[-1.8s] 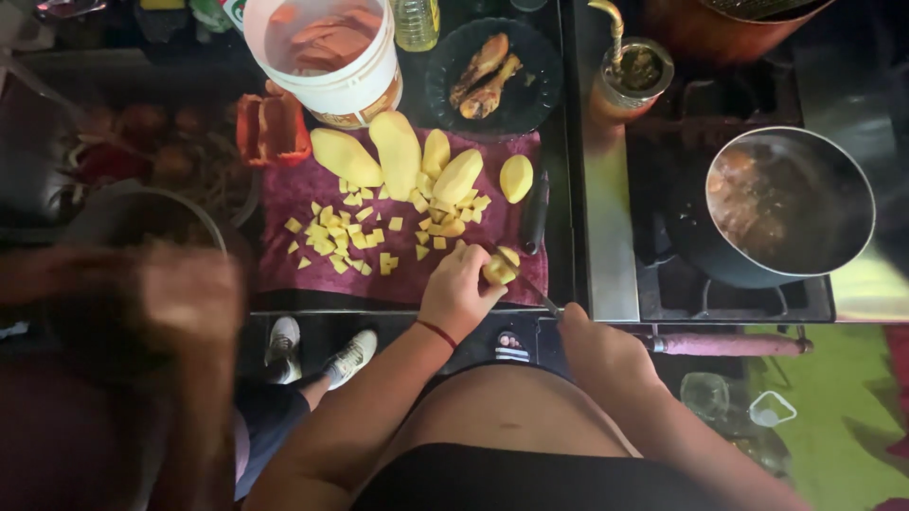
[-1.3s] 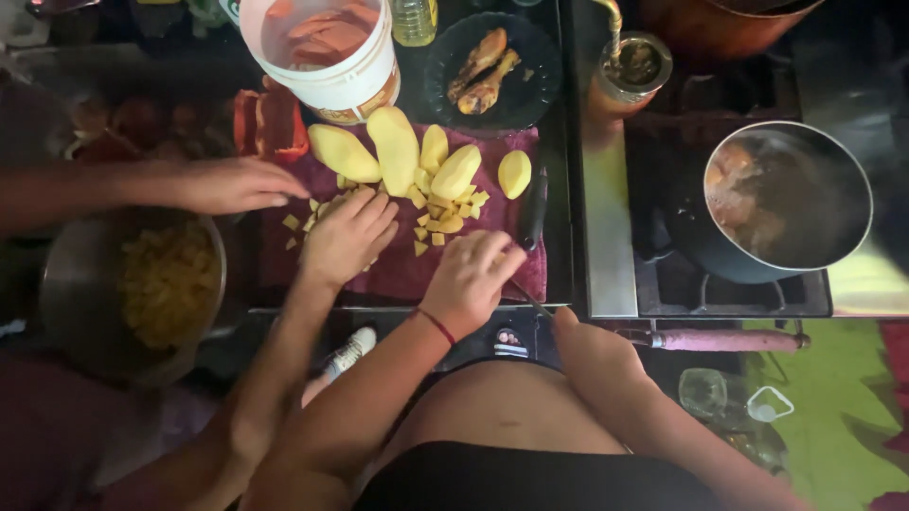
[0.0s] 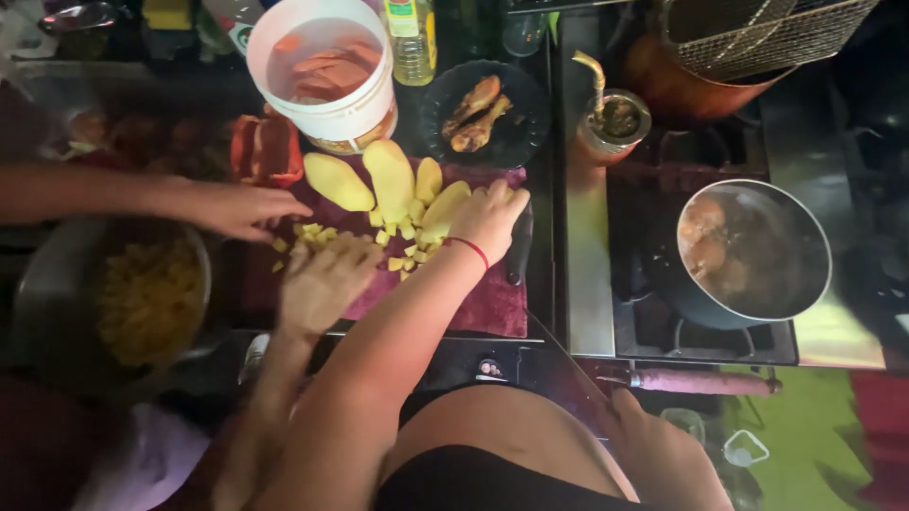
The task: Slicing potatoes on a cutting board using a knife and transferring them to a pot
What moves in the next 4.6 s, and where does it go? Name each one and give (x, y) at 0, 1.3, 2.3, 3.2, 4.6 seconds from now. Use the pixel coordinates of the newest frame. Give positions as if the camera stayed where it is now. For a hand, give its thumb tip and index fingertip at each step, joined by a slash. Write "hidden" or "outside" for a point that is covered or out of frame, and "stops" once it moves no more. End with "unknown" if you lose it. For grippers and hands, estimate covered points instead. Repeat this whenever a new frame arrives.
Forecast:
kitchen knife: (575, 369) (524, 329) (513, 333) (506, 330) (506, 342)
small peeled potato: (508, 203) (482, 296) stops
left hand: (501, 214)/(519, 200) (477, 314)/(474, 314) (470, 313)/(468, 317) (473, 313)/(468, 315) (471, 309)/(478, 302)
right hand: (642, 432)/(596, 388) (562, 364)/(552, 366) (563, 383)/(552, 396) (548, 370)/(543, 373) (558, 386)/(544, 382)

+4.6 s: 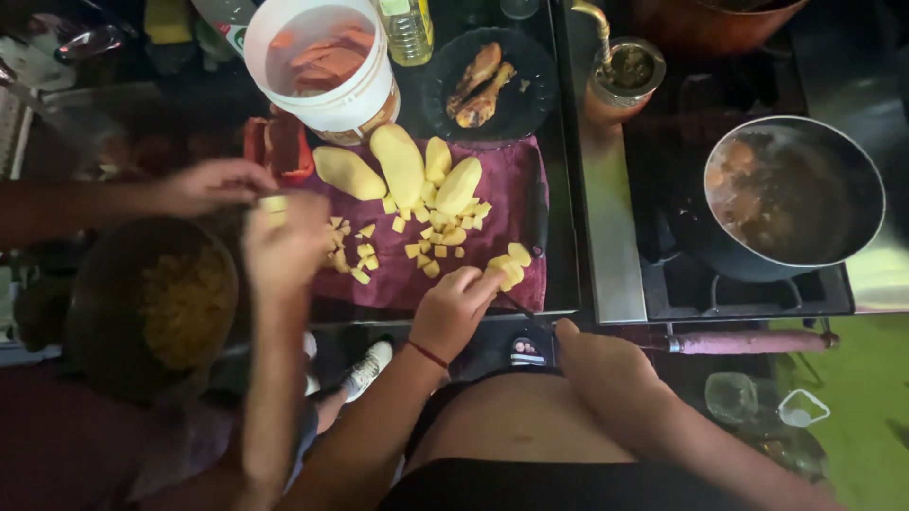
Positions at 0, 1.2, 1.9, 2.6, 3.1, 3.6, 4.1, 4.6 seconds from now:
kitchen knife: (533, 317) (579, 337) (545, 324) (544, 319) (532, 316) (567, 318) (518, 302) (517, 301)
small peeled potato: (498, 273) (490, 289) (481, 286) (480, 289) (485, 289) (477, 282) (469, 274) (469, 281)
left hand: (492, 285)/(499, 277) (500, 307)/(484, 286) (474, 287)/(480, 279) (464, 292)/(483, 286) (489, 300)/(498, 278) (489, 280)/(481, 264) (471, 291)/(462, 284) (472, 288)/(464, 280)
right hand: (590, 356)/(575, 353) (644, 388)/(626, 379) (612, 368)/(604, 368) (592, 331)/(582, 333) (571, 341)/(561, 327) (616, 358)/(606, 335) (572, 344)/(561, 345) (545, 328)/(544, 322)

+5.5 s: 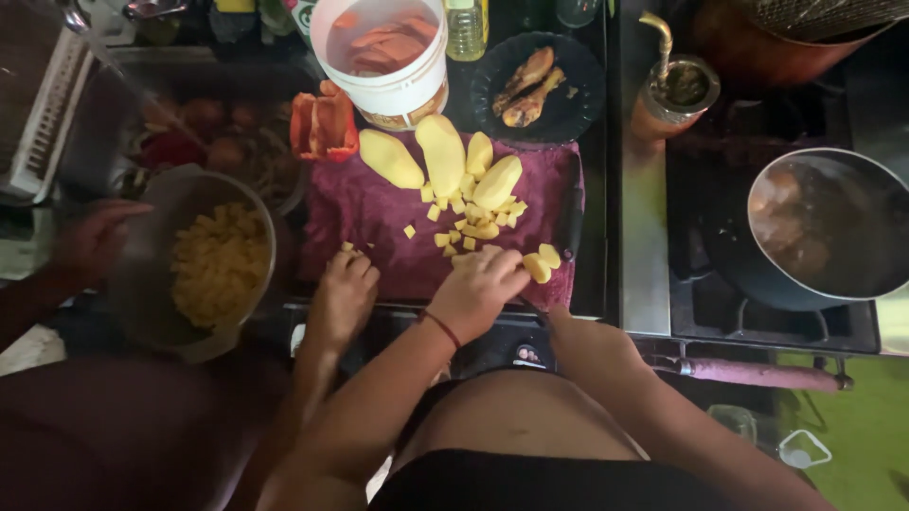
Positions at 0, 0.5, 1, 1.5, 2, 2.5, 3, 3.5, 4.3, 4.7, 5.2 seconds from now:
kitchen knife: (537, 309) (579, 319) (613, 308) (614, 311) (629, 336) (622, 329) (628, 340) (611, 363) (560, 321) (572, 332) (557, 311)
stack of potato slices: (541, 263) (541, 263) (541, 263) (545, 265) (548, 277) (541, 279) (537, 294) (528, 296) (521, 291) (523, 292) (512, 271)
left hand: (511, 281)/(524, 270) (509, 270)/(518, 272) (305, 223)/(310, 231) (526, 274)/(545, 250) (552, 268)/(554, 265) (538, 282)/(548, 270) (530, 282)/(550, 279) (520, 292)/(528, 289) (516, 286)/(520, 287) (516, 287)/(521, 287) (507, 278)/(498, 269)
right hand: (566, 339)/(560, 328) (612, 352)/(616, 358) (637, 371)/(633, 347) (647, 385)/(653, 379) (652, 395)/(671, 401) (645, 388)/(665, 394) (649, 401)/(676, 404) (639, 398)/(656, 402) (602, 358)/(594, 346) (629, 384)/(615, 369) (600, 371)/(596, 378)

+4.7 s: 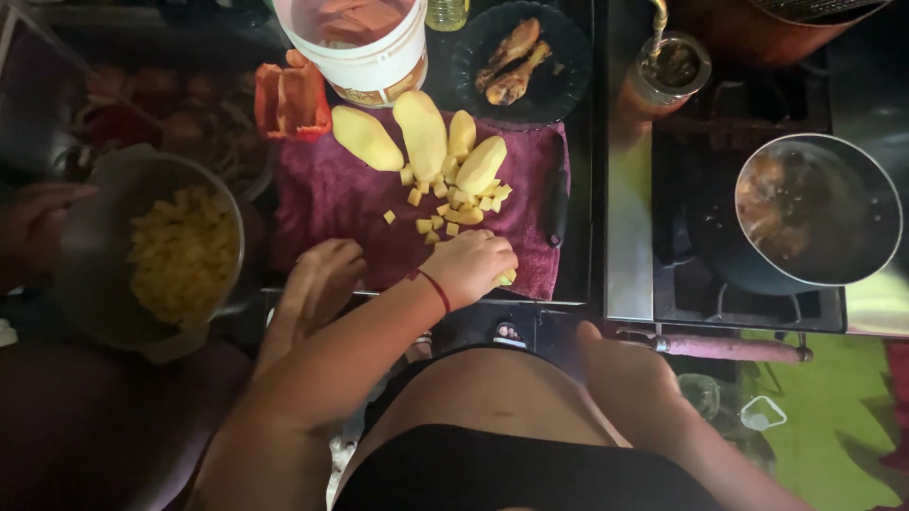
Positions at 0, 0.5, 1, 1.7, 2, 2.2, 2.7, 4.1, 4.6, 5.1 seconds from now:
kitchen knife: (554, 317) (538, 295) (531, 287) (533, 304) (551, 318) (557, 322) (567, 322) (571, 317) (552, 307) (563, 285)
long peeled potato: (480, 166) (480, 166) (480, 166) (480, 166) (480, 166) (480, 166) (488, 156) (523, 241) (502, 237) (516, 256)
stack of potato slices: (504, 275) (493, 256) (495, 253) hidden hidden hidden hidden hidden hidden hidden
left hand: (498, 272)/(503, 272) (489, 264)/(480, 255) (495, 260)/(483, 252) (496, 268)/(507, 267) (485, 257)/(489, 262) (466, 239)/(463, 235) (497, 171)/(486, 147) (447, 216)/(446, 214) (508, 242)/(483, 219) (497, 273)/(507, 244)
right hand: (610, 368)/(596, 353) (581, 354)/(577, 361) (565, 326)/(560, 330) (571, 346)/(567, 335) (611, 368)/(600, 378) (610, 380)/(587, 369) (614, 379)/(603, 372) (610, 387)/(601, 381) (604, 376)/(586, 363) (587, 334)/(591, 342)

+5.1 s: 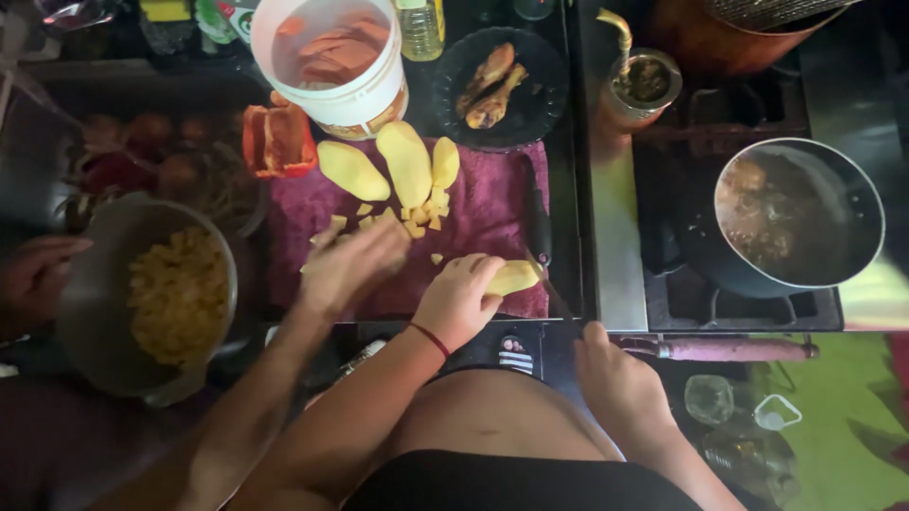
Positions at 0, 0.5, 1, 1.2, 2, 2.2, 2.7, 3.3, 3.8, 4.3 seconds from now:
kitchen knife: (560, 302) (541, 292) (520, 282) (521, 284) (505, 275) (501, 263) (500, 283) (487, 275) (502, 292) (514, 293)
long peeled potato: (510, 277) (501, 273) (495, 272) (495, 274) (487, 277) (485, 269) (481, 275) (478, 274) (479, 275) (486, 273)
left hand: (492, 296)/(500, 267) (482, 291)/(486, 283) (486, 292)/(486, 282) (485, 290)/(484, 284) (479, 295)/(480, 278) (475, 285)/(471, 271) (476, 278)/(466, 279) (474, 285)/(464, 280) (475, 291)/(481, 266) (492, 293)/(489, 282)
right hand: (587, 351)/(592, 359) (584, 346)/(579, 347) (556, 338)/(553, 333) (548, 326)/(542, 321) (530, 322)/(534, 319) (533, 321)/(534, 316) (532, 319)/(528, 313) (528, 327)/(528, 319) (522, 323)/(517, 322) (533, 321)/(529, 325)

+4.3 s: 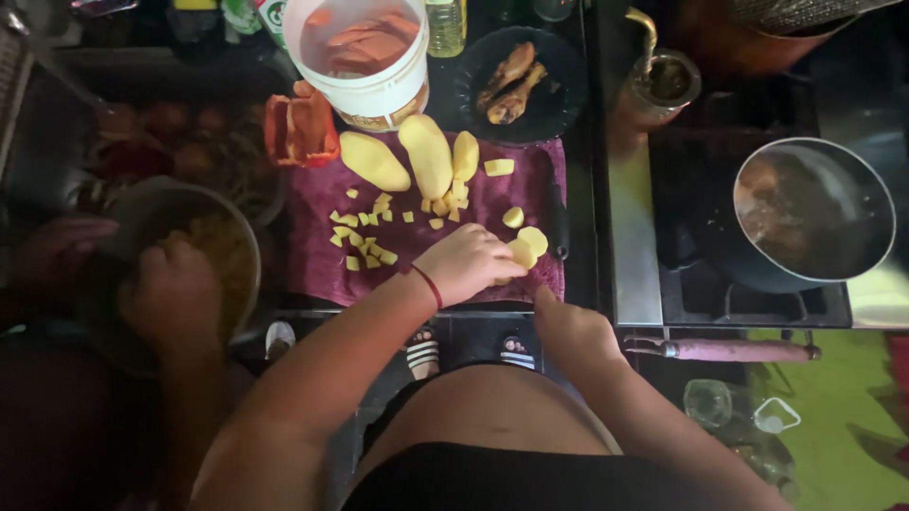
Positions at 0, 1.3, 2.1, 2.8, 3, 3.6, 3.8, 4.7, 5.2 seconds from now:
kitchen knife: (531, 285) (542, 314) (545, 311) (529, 302) (527, 306) (552, 327) (550, 331) (570, 343) (568, 342)
left hand: (512, 284)/(509, 273) (508, 275)/(499, 276) (506, 254)/(503, 249) (512, 277)/(511, 269) (514, 270)/(518, 268) (503, 276)/(502, 278) (493, 304)/(510, 276) (498, 301)/(510, 272) (503, 295)/(511, 270)
right hand: (550, 313)/(546, 317) (589, 368)/(583, 360) (593, 345)/(580, 340) (574, 326)/(563, 331) (576, 334)/(562, 335) (600, 369)/(600, 376) (604, 367)/(602, 373) (604, 391)/(618, 389) (593, 376)/(605, 380)

